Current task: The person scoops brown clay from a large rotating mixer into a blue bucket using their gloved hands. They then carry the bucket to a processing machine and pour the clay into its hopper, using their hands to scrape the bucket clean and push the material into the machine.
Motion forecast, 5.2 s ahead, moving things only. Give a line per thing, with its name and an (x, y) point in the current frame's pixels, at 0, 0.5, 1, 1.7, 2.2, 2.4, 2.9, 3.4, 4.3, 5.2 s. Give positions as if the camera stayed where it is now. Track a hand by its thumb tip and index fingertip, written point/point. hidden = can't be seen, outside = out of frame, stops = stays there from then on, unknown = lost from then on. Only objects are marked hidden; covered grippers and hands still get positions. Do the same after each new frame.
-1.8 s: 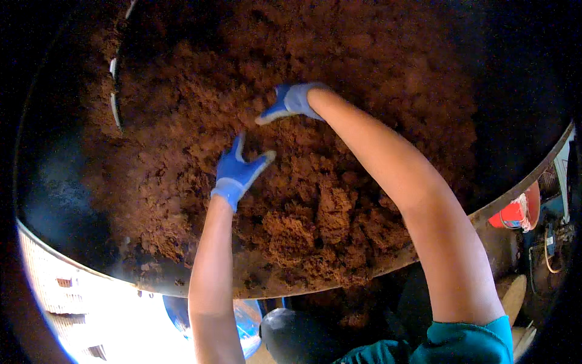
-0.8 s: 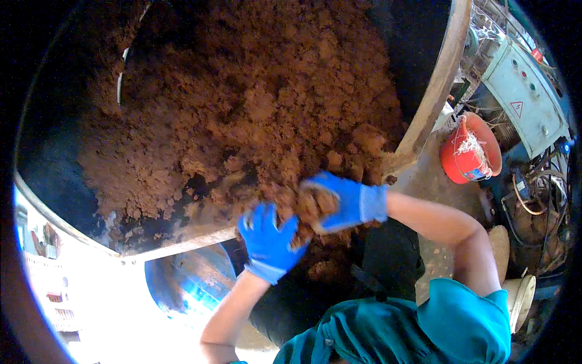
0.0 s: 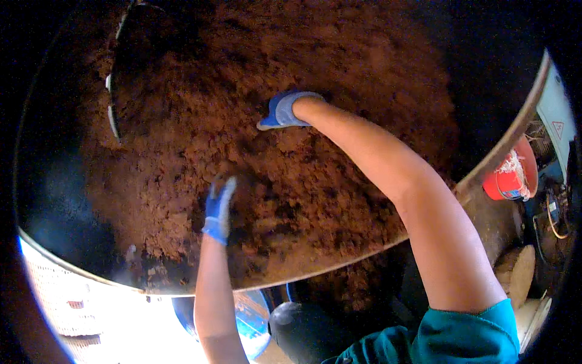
brown clay: (282, 168) (315, 200) (318, 251) (365, 86) (371, 71) (366, 74) (343, 172) (369, 101) (373, 140) (313, 186)
left hand: (230, 181)/(220, 174) (266, 178)/(254, 163) (314, 275)/(296, 245) (318, 149)/(288, 106) (350, 36)/(319, 15) (341, 42)/(324, 33) (323, 212)/(320, 193) (352, 102)/(328, 59) (357, 130)/(341, 100) (293, 141)/(284, 131)
right hand: (262, 127)/(280, 113) (283, 171)/(294, 162) (350, 269)/(346, 244) outside (390, 1)/(410, 8) (383, 14)/(394, 16) (307, 198)/(315, 176) (391, 43)/(398, 40) (377, 92)/(382, 82) (328, 142)/(317, 122)

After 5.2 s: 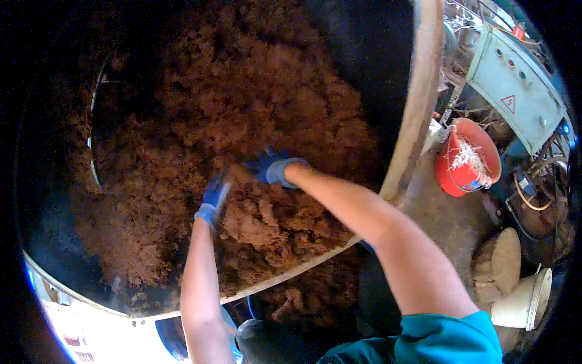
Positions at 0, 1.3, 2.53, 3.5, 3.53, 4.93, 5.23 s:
brown clay: (259, 214) (267, 220) (289, 294) (293, 168) (293, 163) (311, 172) (289, 203)
left hand: (239, 178)/(233, 170) (206, 231)/(187, 216) (283, 317)/(275, 302) (243, 205)/(223, 188) (246, 195)/(223, 180) (280, 167)/(265, 144) (272, 190)/(265, 170)
right hand: (261, 176)/(255, 160) (256, 184)/(256, 156) (312, 298)/(296, 273) (318, 85)/(343, 67) (318, 83)/(341, 65) (319, 91)/(334, 87) (291, 164)/(304, 164)

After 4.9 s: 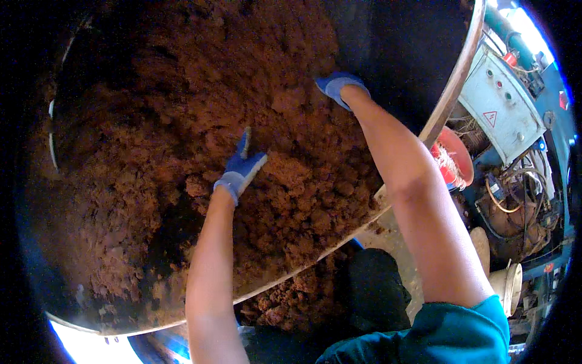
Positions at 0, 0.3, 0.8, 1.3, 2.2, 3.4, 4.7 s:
brown clay: (296, 164) (274, 197) (286, 222) (320, 309) (324, 186) stops
wide blue plastic bucket: (173, 348) (173, 348) (173, 348) (173, 348) (173, 348) (173, 348) (187, 332)
small clay lumps: (376, 227) (376, 227) (376, 227) (376, 227) (376, 227) (382, 201) hidden
left hand: (266, 156)/(247, 130) (255, 182)/(246, 159) (255, 217)/(242, 197) (302, 328)/(306, 305) (186, 265)/(169, 251) (156, 282)/(143, 268) outside
right hand: (315, 78)/(328, 77) (284, 153)/(295, 154) (264, 192)/(264, 174) (323, 291)/(314, 274) (376, 264)/(386, 246) (362, 210)/(362, 209) (265, 323)/(260, 308)

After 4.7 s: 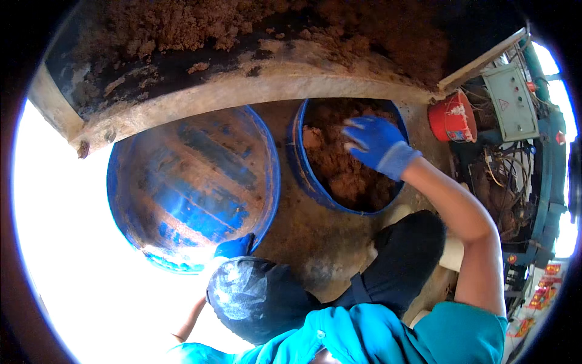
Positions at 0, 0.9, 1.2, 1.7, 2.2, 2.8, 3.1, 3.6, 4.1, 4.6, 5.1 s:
wide blue plastic bucket: (194, 185) (184, 199) (184, 205) (171, 196) (179, 186) (178, 194) stops
left hand: (250, 253)/(250, 243) (216, 273)/(211, 272) (216, 275)/(212, 273) (209, 269)/(225, 250) (241, 230)/(243, 215) (104, 88)/(92, 63) (99, 79)/(79, 84) (92, 44)/(79, 81) (77, 68)/(83, 70) (103, 55)/(93, 54) (100, 67)/(94, 61)
right hand: (350, 145)/(347, 129) (249, 118)/(250, 114) (253, 129)/(254, 124) (287, 159)/(280, 155) (402, 79)/(415, 75) (405, 69)/(420, 79) (344, 41)/(372, 49) (176, 34)/(198, 16) unknown

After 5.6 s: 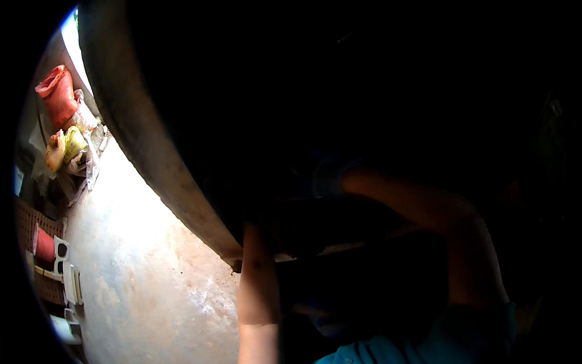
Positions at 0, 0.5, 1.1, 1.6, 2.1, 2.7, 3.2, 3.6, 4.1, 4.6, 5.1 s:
brown clay: hidden hidden hidden (330, 206) (332, 226) (372, 153) (383, 144) (370, 162) (410, 144) (412, 152) (352, 189)
left hand: (269, 173)/(257, 160) (266, 172)/(258, 159) (313, 244)/(299, 216) (329, 163)/(308, 131) (320, 220)/(309, 192) (255, 200)/(230, 187) (243, 173)/(217, 166) (248, 166)/(234, 157) (250, 165)/(233, 159) stops
right hand: (289, 179)/(286, 162) (275, 124)/(278, 116) (315, 237)/(299, 207) (353, 143)/(351, 124) (357, 193)/(347, 181) (453, 149)/(455, 146) (426, 142)/(434, 135) (400, 131)/(411, 133) (487, 165)/(490, 173) (481, 157)/(479, 163) (405, 152)/(394, 152)

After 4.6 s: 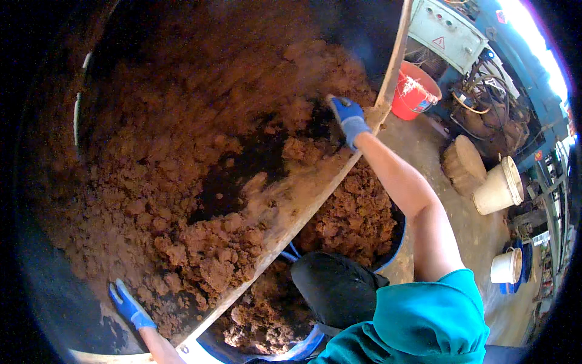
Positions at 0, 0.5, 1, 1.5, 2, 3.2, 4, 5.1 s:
brown clay: (255, 136) (209, 228) (197, 252) (190, 263) (191, 249) (170, 270) (204, 236) (168, 221)
left hand: (118, 281)/(112, 280) (120, 281)/(113, 280) (122, 277)/(113, 280) (123, 278)/(114, 279) (124, 274)/(114, 275) (222, 357)/(216, 346) (251, 361)/(235, 352) (243, 360)/(230, 357)
right hand: (329, 99)/(334, 104) (208, 184)/(207, 180) (202, 206)/(201, 195) (200, 223)/(200, 202) (209, 137)/(227, 130) (196, 284)/(187, 260) (235, 183)/(237, 164) (278, 330)/(255, 318)

